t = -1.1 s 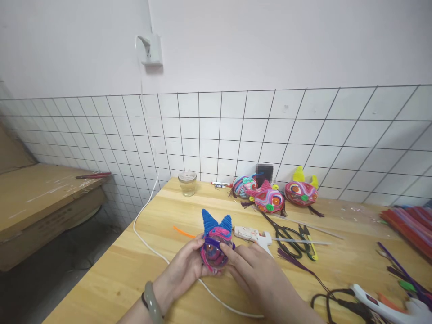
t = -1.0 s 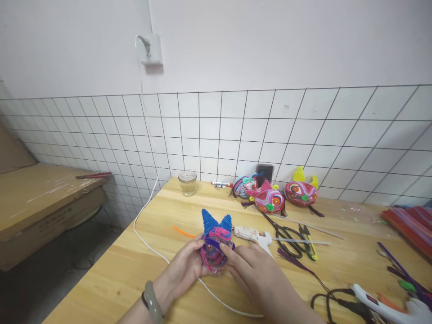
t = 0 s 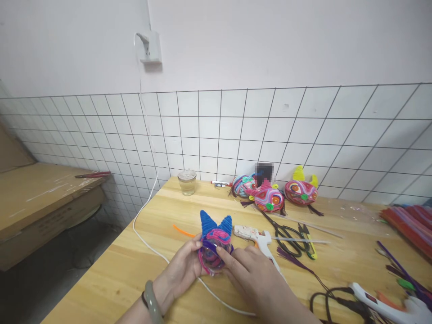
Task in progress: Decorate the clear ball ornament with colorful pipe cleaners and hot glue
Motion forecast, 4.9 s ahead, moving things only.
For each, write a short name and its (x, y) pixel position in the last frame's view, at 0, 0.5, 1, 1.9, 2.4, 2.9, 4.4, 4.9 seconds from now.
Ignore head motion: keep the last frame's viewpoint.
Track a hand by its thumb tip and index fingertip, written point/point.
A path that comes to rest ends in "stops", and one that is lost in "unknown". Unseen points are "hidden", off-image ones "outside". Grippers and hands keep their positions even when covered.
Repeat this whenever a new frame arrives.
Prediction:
clear ball ornament with blue fins: (215, 249) (217, 248) (217, 248) (217, 248) (217, 247) (218, 245) (216, 244) (212, 240)
left hand: (205, 242)/(216, 236) (205, 245)/(212, 240) (205, 245)/(207, 247) (204, 244)/(214, 241) (204, 242)/(215, 241) (204, 240)/(212, 237) (212, 248)/(217, 232) (204, 238)/(213, 230)
right hand: (230, 264)/(217, 252) (234, 267)/(216, 254) (233, 268)/(216, 256) (232, 271)/(215, 258) (233, 271)/(215, 257) (233, 271)/(215, 256) (226, 272)/(214, 256) (241, 256)/(230, 242)

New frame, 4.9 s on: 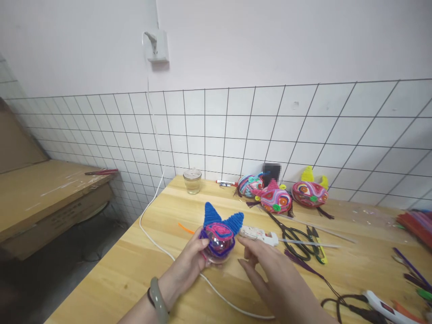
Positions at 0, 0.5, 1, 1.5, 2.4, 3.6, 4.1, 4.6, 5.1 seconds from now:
clear ball ornament with blue fins: (219, 239) (165, 202) (166, 205) (180, 210) (222, 240) (225, 245) (229, 245) stops
orange pipe cleaner: (187, 229) (187, 229) (185, 230) (202, 253) (228, 254) (233, 258) (236, 257) stops
left hand: (211, 237)/(219, 229) (154, 204)/(165, 197) (158, 205)/(165, 199) (175, 212)/(177, 206) (216, 240)/(219, 231) (225, 244)/(223, 234) (215, 238)/(227, 237) (226, 247)/(228, 237) (222, 242)/(228, 237)
right hand: (249, 257)/(238, 242) (283, 233)/(277, 228) (196, 245)/(198, 241) (230, 258)/(220, 264) (253, 275)/(244, 276) (246, 281)/(236, 269) (246, 281)/(237, 269) (249, 276)/(241, 275) (247, 276)/(239, 273)

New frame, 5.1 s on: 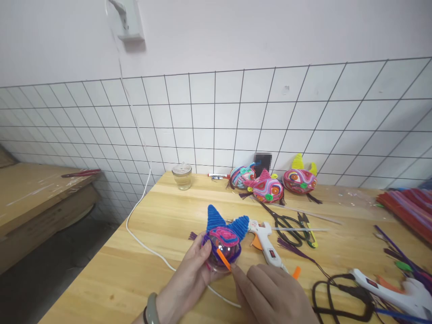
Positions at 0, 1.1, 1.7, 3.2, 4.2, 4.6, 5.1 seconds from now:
clear ball ornament with blue fins: (223, 245) (223, 248) (224, 257) (221, 272) (217, 262) (205, 232) (186, 217)
orange pipe cleaner: (228, 265) (224, 271) (223, 271) (219, 281) (225, 280) (229, 255) (213, 225)
left hand: (214, 241)/(221, 234) (219, 247)/(225, 239) (225, 249)/(230, 240) (221, 258)/(234, 253) (207, 248)/(220, 245) (202, 235)/(201, 219) (186, 219)/(181, 212)
right hand: (242, 276)/(233, 272) (240, 280)/(227, 274) (244, 281)/(230, 285) (241, 293)/(228, 289) (252, 282)/(245, 294) (259, 261)/(244, 256) (260, 286)/(240, 264)

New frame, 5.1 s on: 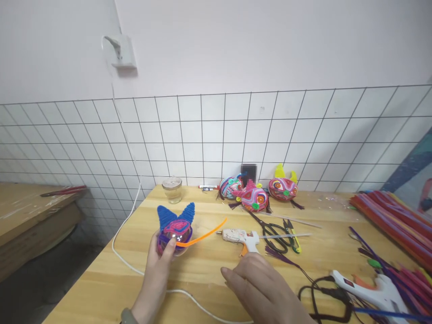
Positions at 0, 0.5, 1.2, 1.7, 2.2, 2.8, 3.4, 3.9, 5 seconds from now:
orange pipe cleaner: (202, 238) (202, 234) (203, 235) (202, 232) (200, 228) (201, 228) (201, 229) (202, 229) (205, 231)
left hand: (174, 233)/(170, 227) (173, 231)/(172, 227) (173, 232)/(173, 228) (173, 231)/(174, 227) (170, 232)/(176, 228) (171, 233)/(177, 228) (172, 233)/(179, 229) stops
right hand: (240, 292)/(223, 274) (234, 288)/(220, 276) (232, 293)/(215, 283) (224, 297)/(213, 282) (229, 292)/(213, 273) (228, 291)/(212, 271) (236, 287)/(213, 279) (218, 311)/(212, 280) (230, 287)/(212, 277)

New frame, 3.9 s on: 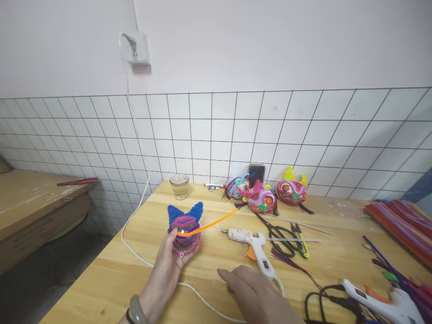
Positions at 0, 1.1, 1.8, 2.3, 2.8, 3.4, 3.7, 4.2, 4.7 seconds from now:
clear ball ornament with blue fins: (185, 231) (187, 232) (198, 238) (203, 241) (204, 243) (207, 246) (203, 243) stops
orange pipe cleaner: (209, 226) (211, 228) (225, 251) (228, 259) (231, 266) (222, 271) (226, 264) (227, 261) (227, 260)
left hand: (178, 227)/(185, 224) (181, 227)/(188, 224) (188, 234)/(197, 228) (196, 237)/(202, 232) (200, 245)/(200, 231) (205, 248)/(202, 234) (202, 243)/(198, 231) stops
right hand: (224, 307)/(218, 276) (236, 285)/(218, 273) (231, 301)/(221, 294) (233, 297)/(220, 290) (230, 298)/(224, 299) (237, 278)/(227, 281) (236, 285)/(226, 285) (239, 282)/(223, 278) (241, 282)/(222, 282)

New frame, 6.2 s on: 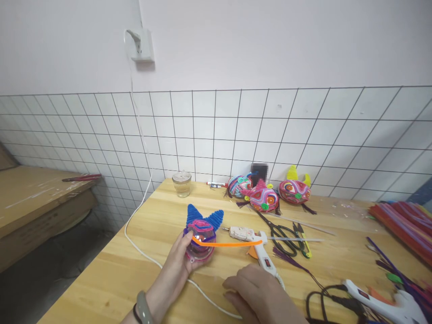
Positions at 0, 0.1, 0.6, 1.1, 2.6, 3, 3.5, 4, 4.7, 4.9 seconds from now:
clear ball ornament with blue fins: (201, 238) (201, 239) (211, 253) (216, 258) (218, 262) (217, 259) (216, 257) (218, 259) stops
orange pipe cleaner: (226, 245) (226, 243) (236, 242) (228, 255) (228, 268) (226, 257) (224, 252) (224, 255) stops
left hand: (194, 230)/(201, 227) (193, 230)/(202, 228) (202, 237)/(215, 241) (207, 242)/(221, 246) (215, 250)/(221, 245) (210, 243)/(222, 246) (208, 243)/(223, 247) (210, 245)/(225, 247) stops
right hand: (231, 286)/(227, 290) (235, 281)/(225, 284) (248, 269)/(233, 252) (244, 266)/(234, 255) (241, 273)/(230, 264) (246, 268)/(233, 254) (240, 267)/(231, 250) (236, 273)/(228, 252) stops

